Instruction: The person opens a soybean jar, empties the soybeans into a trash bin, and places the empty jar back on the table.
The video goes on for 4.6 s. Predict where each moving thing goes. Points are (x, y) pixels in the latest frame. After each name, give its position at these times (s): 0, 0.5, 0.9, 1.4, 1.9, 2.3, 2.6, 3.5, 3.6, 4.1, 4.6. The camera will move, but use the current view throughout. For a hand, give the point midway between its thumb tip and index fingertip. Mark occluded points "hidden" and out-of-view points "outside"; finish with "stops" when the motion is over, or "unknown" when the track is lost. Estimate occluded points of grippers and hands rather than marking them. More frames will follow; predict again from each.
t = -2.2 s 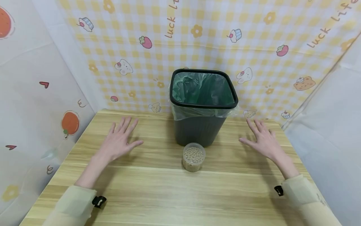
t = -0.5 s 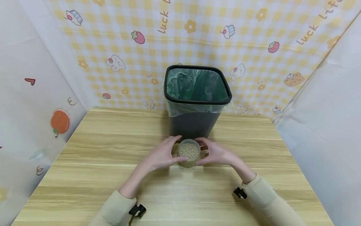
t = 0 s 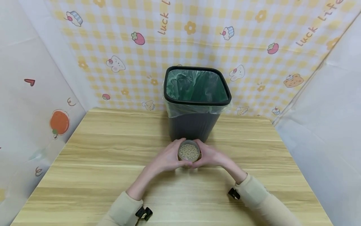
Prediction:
clear plastic soybean jar: (189, 154) (189, 155) (189, 151) (189, 151) (188, 151) (188, 152) (189, 152) (191, 163) (191, 162) (190, 153) (190, 151)
right hand: (188, 156) (187, 157) (187, 152) (187, 152) (186, 152) (185, 154) (187, 157) (189, 165) (189, 165) (186, 157) (186, 154)

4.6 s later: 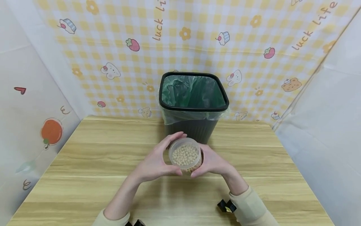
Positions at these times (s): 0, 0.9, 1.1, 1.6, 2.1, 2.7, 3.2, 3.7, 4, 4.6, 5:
clear plastic soybean jar: (187, 158) (184, 162) (183, 158) (185, 163) (187, 178) (181, 161) (182, 149) (183, 161) (184, 171) (182, 157) (183, 149)
round clear jar lid: (184, 153) (180, 158) (179, 154) (182, 156) (185, 173) (177, 157) (179, 147) (182, 154) (183, 164) (180, 153) (179, 146)
left hand: (183, 152) (184, 160) (183, 155) (176, 151) (178, 165) (181, 158) (180, 146) (173, 152) (178, 161) (179, 154) (178, 146)
right hand: (183, 162) (179, 166) (177, 161) (180, 165) (185, 180) (175, 165) (179, 153) (180, 163) (183, 173) (177, 162) (179, 153)

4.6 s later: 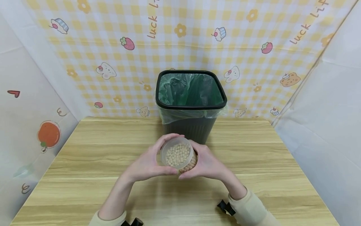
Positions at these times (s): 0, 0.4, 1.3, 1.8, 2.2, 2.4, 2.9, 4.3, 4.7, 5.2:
clear plastic soybean jar: (180, 157) (181, 149) (205, 146) (224, 139) (238, 123) (243, 109) (242, 81) (199, 61) (191, 67) (189, 71)
round clear jar lid: (177, 153) (176, 146) (160, 163) (172, 188) (174, 191) stops
left hand: (177, 154) (176, 146) (160, 163) (170, 186) (172, 192) (172, 193) (165, 162) (156, 90) stops
right hand: (175, 162) (177, 152) (201, 150) (219, 141) (232, 127) (236, 112) (236, 84) (197, 64) (191, 71) (188, 74)

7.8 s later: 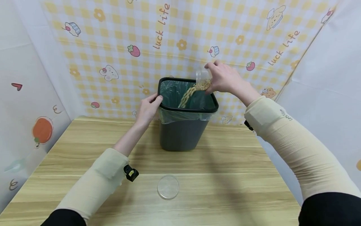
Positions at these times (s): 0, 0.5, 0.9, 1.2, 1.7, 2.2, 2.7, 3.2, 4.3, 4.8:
clear plastic soybean jar: (204, 78) (202, 79) (200, 80) (199, 80) (196, 83) (194, 85) (193, 84) (200, 80) (240, 123) (209, 158)
right hand: (203, 79) (200, 79) (199, 78) (199, 79) (197, 80) (192, 76) (190, 77) (201, 75) (237, 125) (206, 161)

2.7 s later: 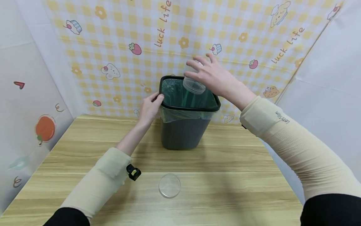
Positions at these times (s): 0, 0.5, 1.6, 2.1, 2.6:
clear plastic soybean jar: (195, 83) (202, 78) (243, 122) (211, 158) (198, 170)
right hand: (192, 75) (203, 74) (239, 124) (208, 160) (196, 173)

